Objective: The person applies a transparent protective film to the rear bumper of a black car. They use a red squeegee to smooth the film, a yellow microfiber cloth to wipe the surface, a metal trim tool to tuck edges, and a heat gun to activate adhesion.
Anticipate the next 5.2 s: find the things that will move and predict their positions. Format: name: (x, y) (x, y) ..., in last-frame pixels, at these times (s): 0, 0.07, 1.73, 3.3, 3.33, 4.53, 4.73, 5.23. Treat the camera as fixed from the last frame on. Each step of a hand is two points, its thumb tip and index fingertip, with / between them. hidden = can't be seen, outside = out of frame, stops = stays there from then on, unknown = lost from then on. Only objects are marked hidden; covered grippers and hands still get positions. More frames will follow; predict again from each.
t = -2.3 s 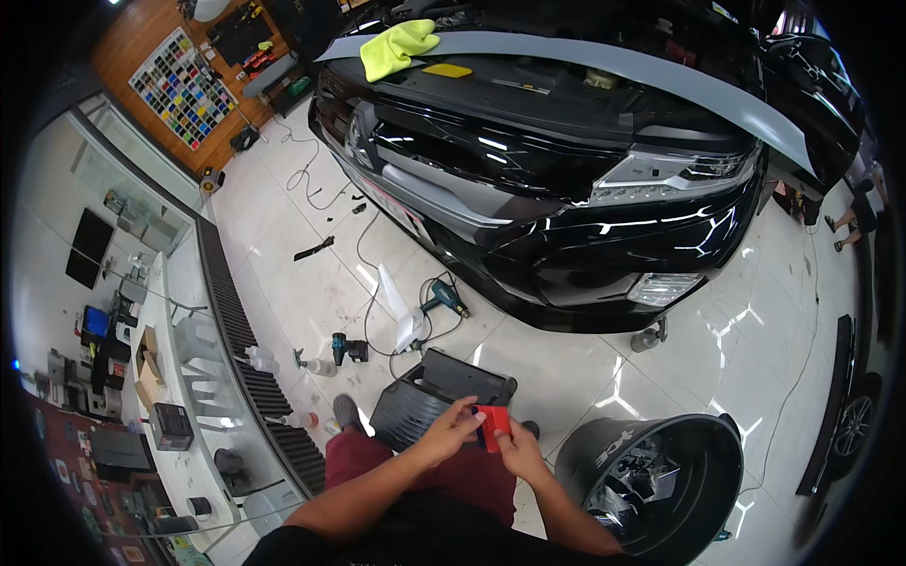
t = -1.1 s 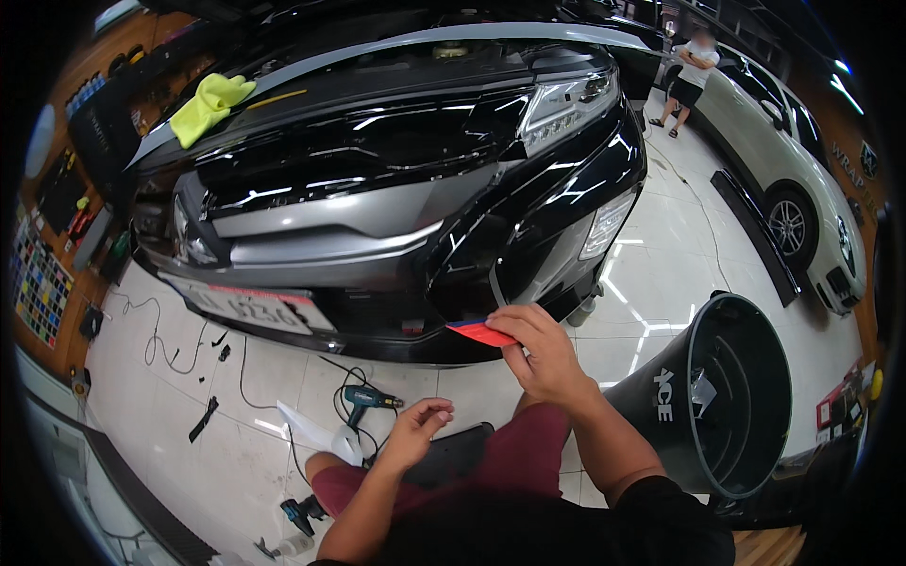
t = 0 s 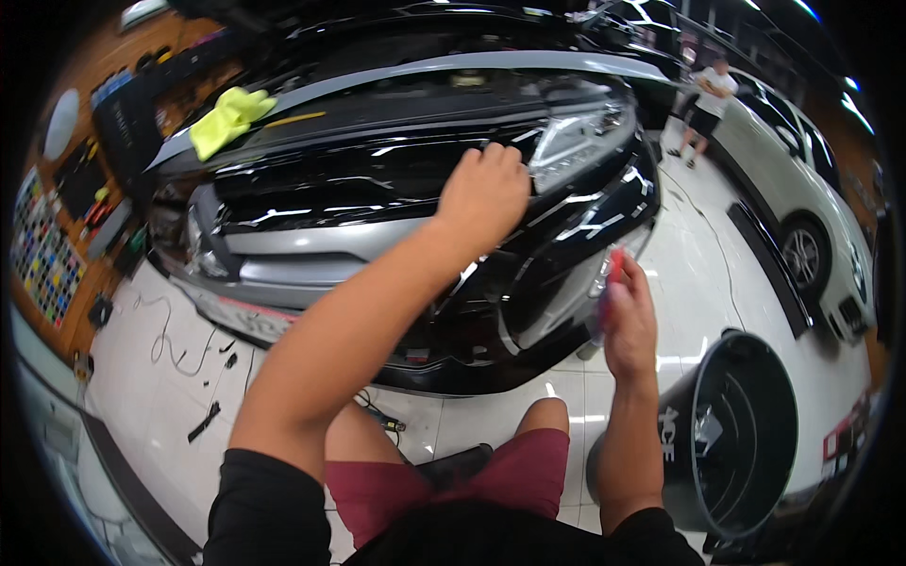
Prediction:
red squeegee with blue felt edge: (610, 287) (604, 286) (530, 281) (561, 218) (554, 232) (501, 209) stops
left hand: (516, 192)/(516, 182) (509, 191)/(514, 179) (500, 177)/(502, 169) (444, 203)/(450, 187) (444, 202)/(449, 189) (459, 195)/(456, 189) (462, 195)/(461, 188) (464, 193)/(462, 185)
right hand: (635, 295)/(622, 257) (606, 283)/(610, 252) (541, 289)/(548, 272) (540, 251)/(561, 190) (532, 263)/(550, 194) (518, 228)/(511, 201) stops

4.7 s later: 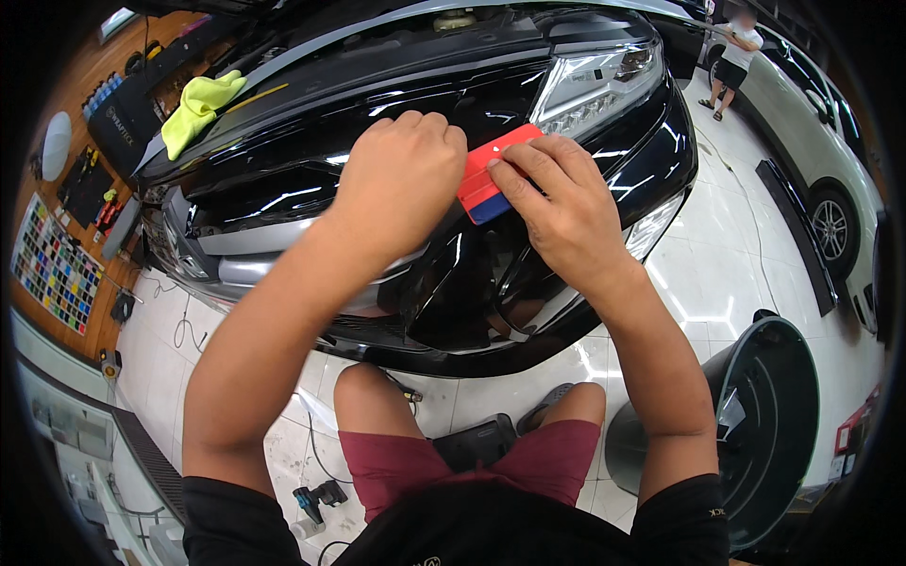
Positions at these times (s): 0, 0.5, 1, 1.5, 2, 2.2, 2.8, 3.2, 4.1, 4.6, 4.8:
red squeegee with blue felt edge: (497, 173) (493, 176) (506, 177) (501, 174) (483, 172) (479, 175) (423, 194) (400, 199) (476, 210) (500, 214) (502, 207)
left hand: (441, 162)/(439, 153) (444, 159)/(441, 148) (431, 173)/(436, 164) (451, 163)/(452, 153) (396, 189)/(410, 167) (395, 193)/(409, 168) (346, 218)/(350, 187) (347, 221)/(348, 185) (375, 201)/(383, 171) (365, 183)/(367, 177) (366, 187)/(372, 172)
right hand: (516, 195)/(505, 164) (509, 200)/(500, 169) (517, 199)/(508, 170) (520, 194)/(506, 166) (510, 191)/(499, 158) (502, 196)/(490, 161) (458, 214)/(442, 177) (436, 226)/(419, 186) (510, 232)/(482, 194) (536, 231)/(517, 197) (537, 228)/(519, 195)

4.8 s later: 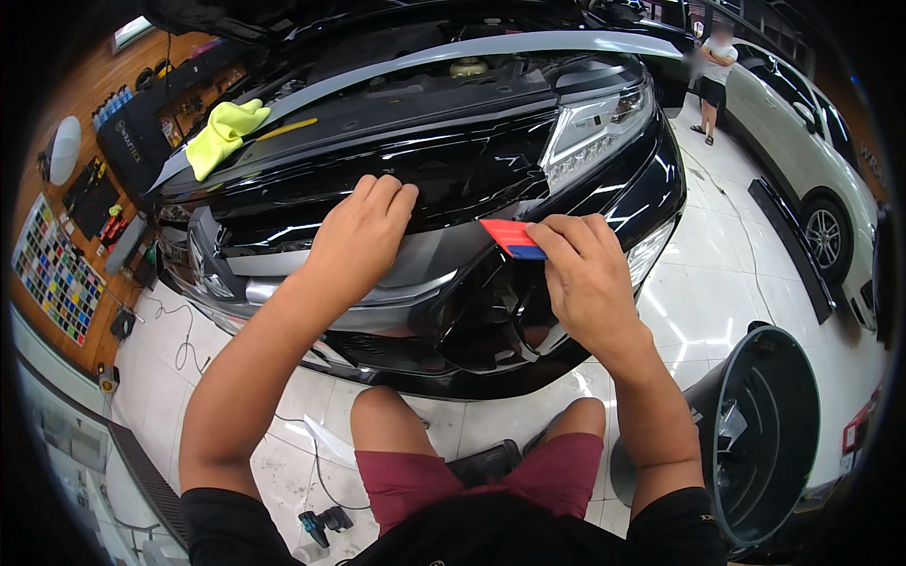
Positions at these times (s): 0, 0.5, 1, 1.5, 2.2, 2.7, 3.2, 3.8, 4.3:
red squeegee with blue felt edge: (520, 239) (486, 243) (466, 238) (465, 232) (421, 230) (405, 228) (420, 235) (424, 234) (416, 234)
left hand: (399, 220)/(406, 208) (394, 219)/(397, 210) (403, 217)/(401, 212) (398, 220)/(397, 213) (375, 231)/(387, 204) (375, 237)/(377, 207) (385, 225)/(395, 204) (385, 218)/(389, 204) (373, 216)/(375, 209)
right hand: (549, 257)/(534, 229) (514, 259)/(502, 228) (497, 252)/(481, 224) (490, 247)/(475, 218) (448, 253)/(436, 217) (437, 252)/(427, 221) (447, 256)/(430, 223) (451, 254)/(438, 221) (441, 256)/(430, 223)

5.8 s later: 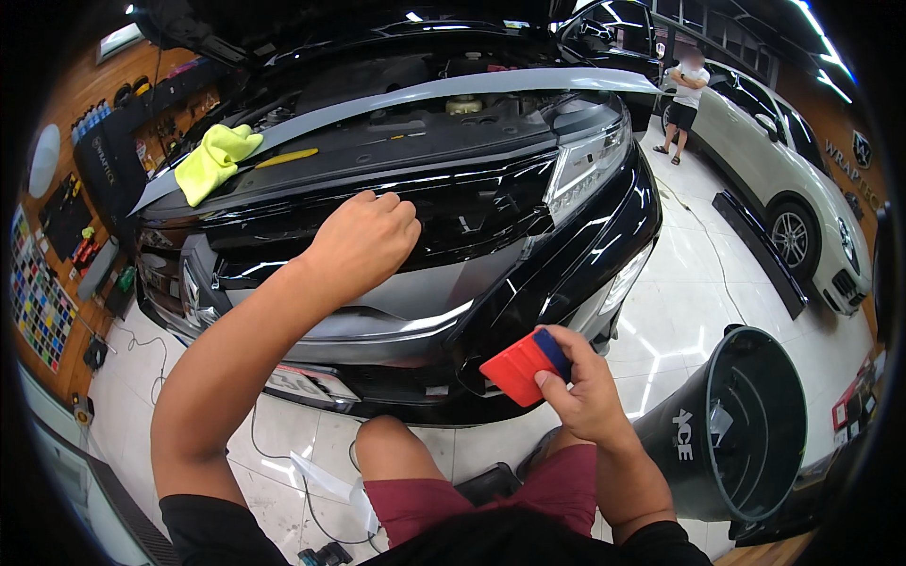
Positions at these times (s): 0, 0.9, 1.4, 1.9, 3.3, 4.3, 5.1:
red squeegee with blue felt edge: (527, 366) (497, 310) (415, 270) (450, 274) (402, 262) (414, 257) (563, 491)
left hand: (395, 247)/(393, 239) (383, 259)/(390, 247) (390, 249)/(392, 238) (392, 287)/(386, 250) (397, 333)/(395, 311) (365, 325)/(363, 305) (550, 237)/(551, 213)
right hand: (541, 375)/(537, 332) (501, 349)/(487, 286) (445, 292)/(435, 260) (487, 288)/(467, 256) (440, 289)/(439, 267) (464, 276)/(446, 257) (587, 435)/(585, 419)

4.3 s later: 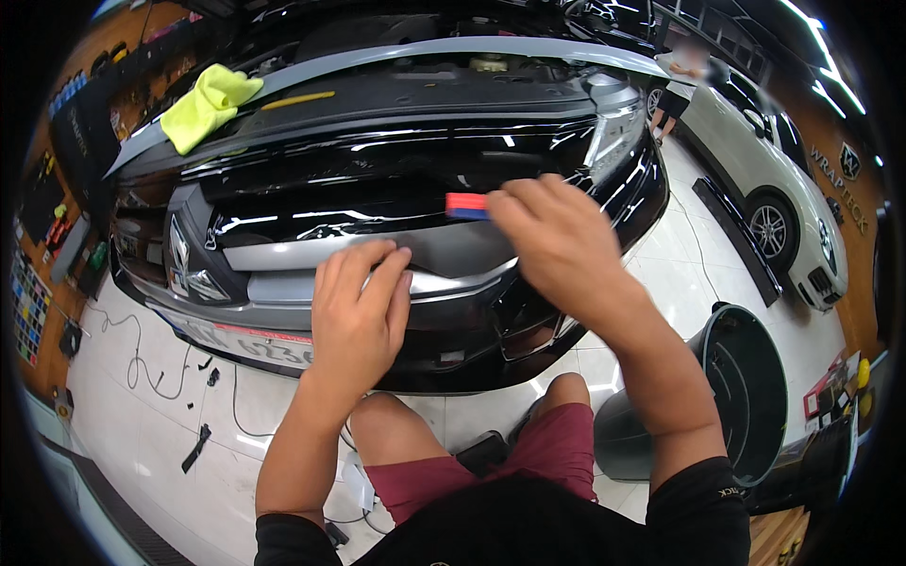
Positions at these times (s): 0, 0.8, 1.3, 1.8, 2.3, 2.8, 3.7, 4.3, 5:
red squeegee with blue felt edge: (477, 207) (571, 457) stops
glossy black wrap film strip: (389, 207) (389, 207) (402, 208) (390, 205) (390, 202) (391, 199) (406, 216) stops
left hand: (404, 284)/(406, 260) (584, 201)/(586, 177) (620, 199)/(629, 166) (612, 237)/(607, 205) (465, 244)/(448, 210) (493, 239)/(474, 204) (560, 232)/(567, 211) (564, 227)/(563, 200) (492, 236)/(506, 212)
right hand: (522, 230)/(507, 209) (597, 399)/(593, 383) (607, 151)/(584, 174) (602, 176)/(598, 176) (589, 240)/(581, 216) (571, 192)/(575, 190) (576, 188)/(575, 189) (579, 183)/(583, 184) (582, 187)/(583, 187)

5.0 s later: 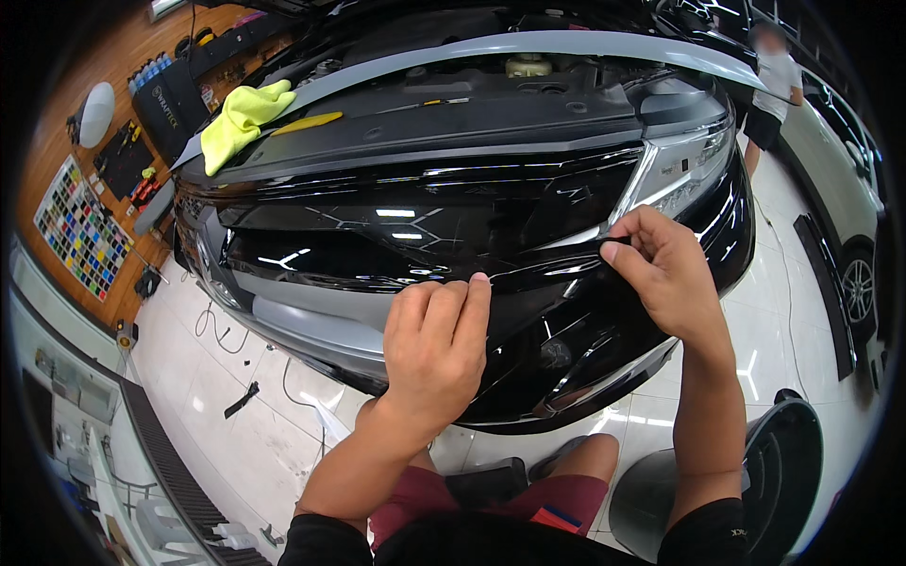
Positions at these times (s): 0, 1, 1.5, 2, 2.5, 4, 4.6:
red squeegee with blue felt edge: (556, 521) (556, 521) (556, 521) (556, 521) (556, 521) (432, 307) (489, 289)
glossy black wrap film strip: (408, 252) (420, 258) (424, 256) (414, 259) (370, 264) stops
left hand: (466, 302)/(480, 278) (577, 308)/(582, 259) (548, 305)/(573, 262) (578, 292)/(583, 248) (596, 285)/(594, 238) (374, 276)/(376, 249) (400, 286)/(399, 241)
right hand: (608, 248)/(614, 245) (609, 235)/(622, 235) (616, 241)/(631, 238) (605, 217)/(624, 215) (601, 416)/(614, 400) (452, 343)/(441, 295) (514, 326)/(501, 281)

